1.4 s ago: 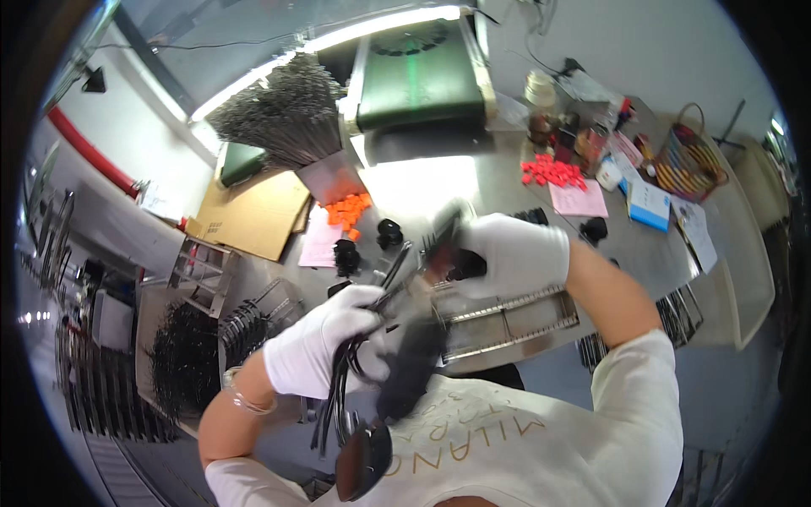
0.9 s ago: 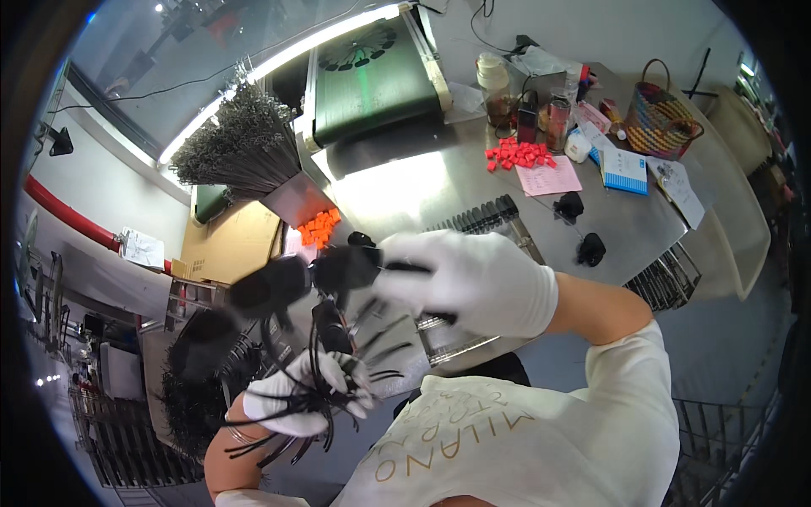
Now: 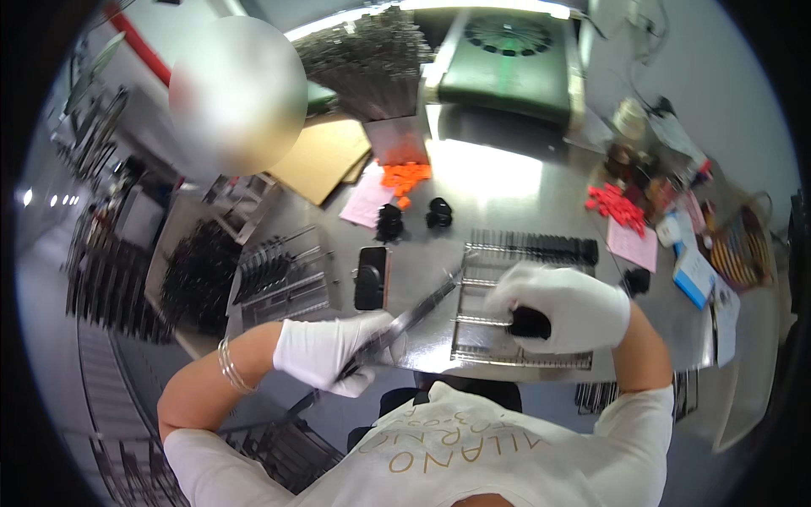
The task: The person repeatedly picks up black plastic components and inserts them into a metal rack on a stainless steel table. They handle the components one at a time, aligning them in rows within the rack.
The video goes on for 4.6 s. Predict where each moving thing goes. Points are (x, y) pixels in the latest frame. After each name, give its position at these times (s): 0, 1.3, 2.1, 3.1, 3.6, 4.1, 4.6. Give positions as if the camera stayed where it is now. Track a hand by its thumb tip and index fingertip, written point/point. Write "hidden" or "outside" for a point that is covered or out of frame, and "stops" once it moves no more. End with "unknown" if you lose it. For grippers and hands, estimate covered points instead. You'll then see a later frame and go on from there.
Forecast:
black spoked lens holder: (367, 351) (167, 312) hidden hidden hidden hidden hidden
stack of dark lenses: (530, 322) (326, 409) (453, 373) (479, 270) (487, 281) (492, 287) (487, 303)
left hand: (364, 396)/(396, 360) (195, 321)/(182, 310) (456, 394)/(450, 396) (451, 329)/(462, 337) (448, 328)/(457, 334) (478, 299)/(478, 273) (482, 314)/(487, 285)
right hand: (517, 339)/(492, 308) (335, 418)/(310, 394) (450, 394)/(462, 340) (469, 286)/(467, 270) (496, 301)/(490, 287) (497, 298)/(493, 278) (487, 321)/(484, 292)

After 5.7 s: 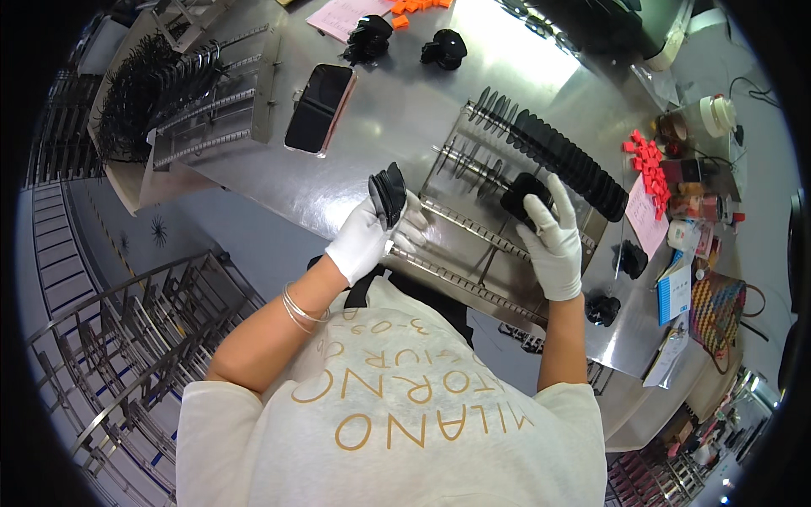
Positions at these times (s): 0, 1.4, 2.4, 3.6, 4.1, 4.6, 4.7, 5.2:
stack of dark lenses: (525, 198) (597, 257) (584, 235) (606, 245) (606, 235) (476, 173) (482, 152) (475, 45)
left hand: (408, 198)/(418, 207) (549, 253)/(552, 222) (506, 218)/(547, 180) (466, 185)/(504, 153) (432, 160)/(460, 139) (447, 174)/(474, 148) (453, 180)/(477, 147) (367, 173)/(381, 152)
right hand: (519, 228)/(524, 200) (619, 275)/(610, 238) (570, 254)/(591, 224) (583, 252)/(611, 225) (568, 234)/(615, 197) (474, 183)/(486, 131) (482, 160)/(494, 107) (466, 62)/(471, 42)

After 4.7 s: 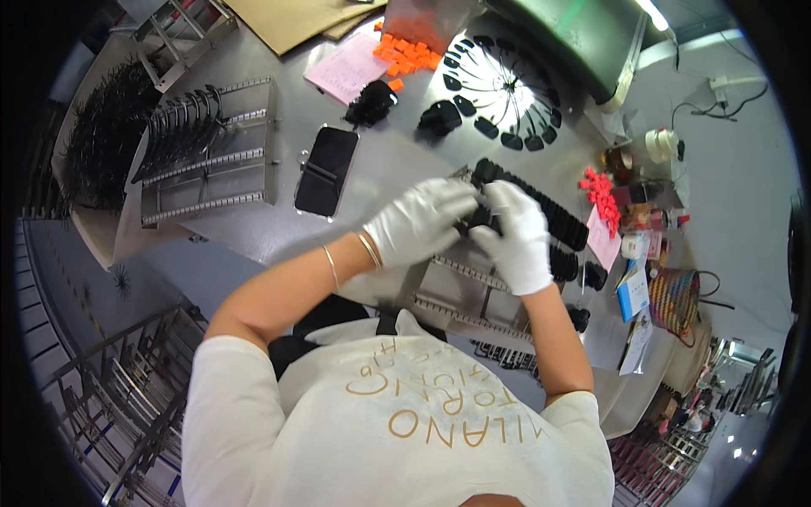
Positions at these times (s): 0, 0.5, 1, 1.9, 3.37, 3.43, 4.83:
stack of dark lenses: (482, 215) (467, 114) hidden hidden hidden hidden hidden
stack of dark lenses: (440, 118) (440, 118) (481, 307) (437, 257) (516, 334) (524, 327) (591, 338)
left hand: (456, 239)/(477, 211) (389, 239)/(397, 218) (478, 331)/(478, 325) (379, 237)/(388, 237) (508, 354)/(509, 355) (514, 349)/(514, 353) (496, 320)/(529, 305)
right hand: (479, 221)/(493, 179) (459, 130)/(462, 110) (501, 286)/(494, 273) (428, 276)/(434, 263) (505, 348)/(527, 317) (530, 340)/(543, 308) (575, 345)/(596, 328)

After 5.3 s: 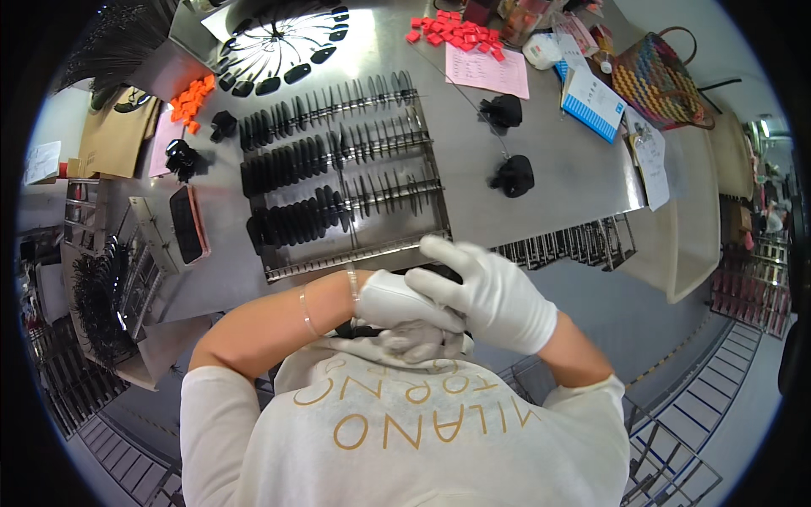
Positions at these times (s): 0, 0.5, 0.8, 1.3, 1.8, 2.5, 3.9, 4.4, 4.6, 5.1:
stack of dark lenses: (513, 175) (500, 178) (497, 218) (301, 327) (306, 287) (363, 253) (352, 248) (388, 241) (429, 236) hidden
left hand: (460, 323)/(456, 337) (390, 223)/(397, 176) (448, 250)/(463, 266) (337, 337)/(343, 337) (324, 318)/(344, 311) (240, 309)/(252, 310) (317, 279)/(311, 243) (311, 279)/(303, 239) (311, 283)/(304, 241) (405, 274)/(423, 233)
right hand: (453, 294)/(430, 269) (506, 186)/(508, 163) (480, 232)/(479, 196) (313, 342)/(281, 316) (314, 298)/(297, 258) (369, 277)/(349, 265) (347, 272)/(342, 263) (393, 273)/(380, 260) (432, 263)/(417, 238) (450, 253)/(466, 223)

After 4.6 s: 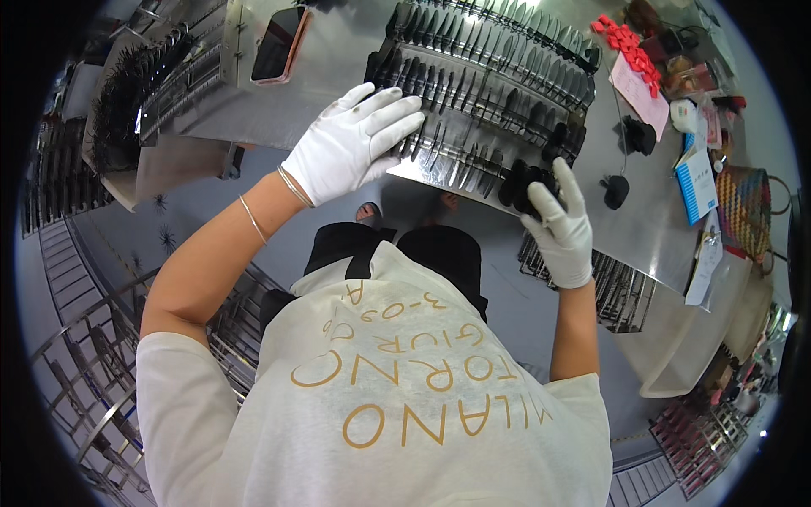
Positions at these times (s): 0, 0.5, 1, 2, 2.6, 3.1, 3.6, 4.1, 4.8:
slotted metal lens rack: (479, 101) (479, 101) (479, 101) (479, 101) (479, 101) (479, 101) (479, 101) (479, 101) (509, 92)
thin metal rod: hidden hidden hidden outside outside (375, 47) (389, 39) (405, 44) hidden
left hand: (393, 165)/(421, 116) (495, 212)/(542, 182) (558, 157)/(604, 133) unknown
right hand: (520, 217)/(530, 185) (533, 220)/(562, 202) (542, 173)/(546, 189) (569, 224)/(576, 222) (439, 41)/(432, 7) (434, 30)/outside (524, 75)/(516, 31) (565, 72)/(565, 43) (622, 145)/(613, 140)

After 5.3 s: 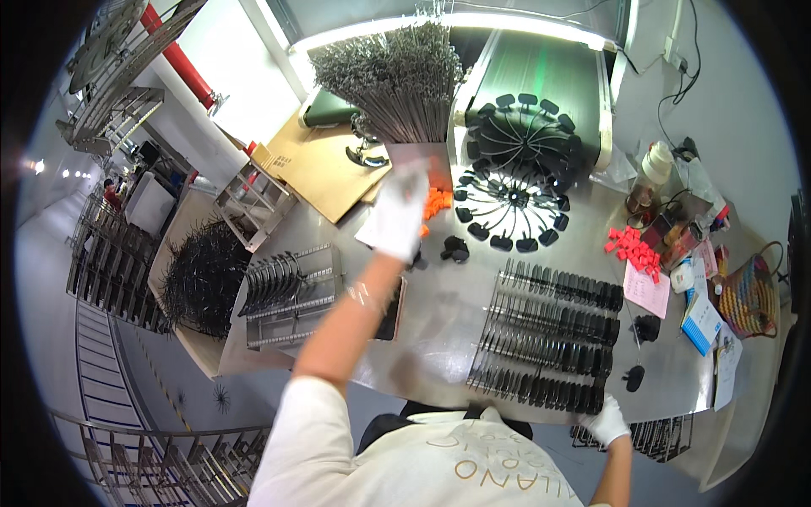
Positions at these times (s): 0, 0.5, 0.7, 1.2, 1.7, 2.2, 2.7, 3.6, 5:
thin metal rod: hidden hidden (400, 310) (440, 274) (430, 300) (454, 311) (437, 310) hidden hidden
left hand: (435, 184)/(424, 165) (304, 109)/(299, 105) (320, 250)/(323, 256) (442, 281)/(442, 272) (442, 301)/(437, 298) (472, 315)/(467, 327) (435, 301)/(440, 307) (462, 312)/(461, 314) (289, 242)/(290, 244)
right hand: (590, 407)/(595, 402) (574, 415)/(578, 414) (583, 416)/(587, 413) (493, 337)/(492, 314) (493, 338)/(490, 311) (492, 337)/(491, 309) (492, 333)/(492, 310) (575, 325)/(576, 302) (547, 426)/(551, 425)

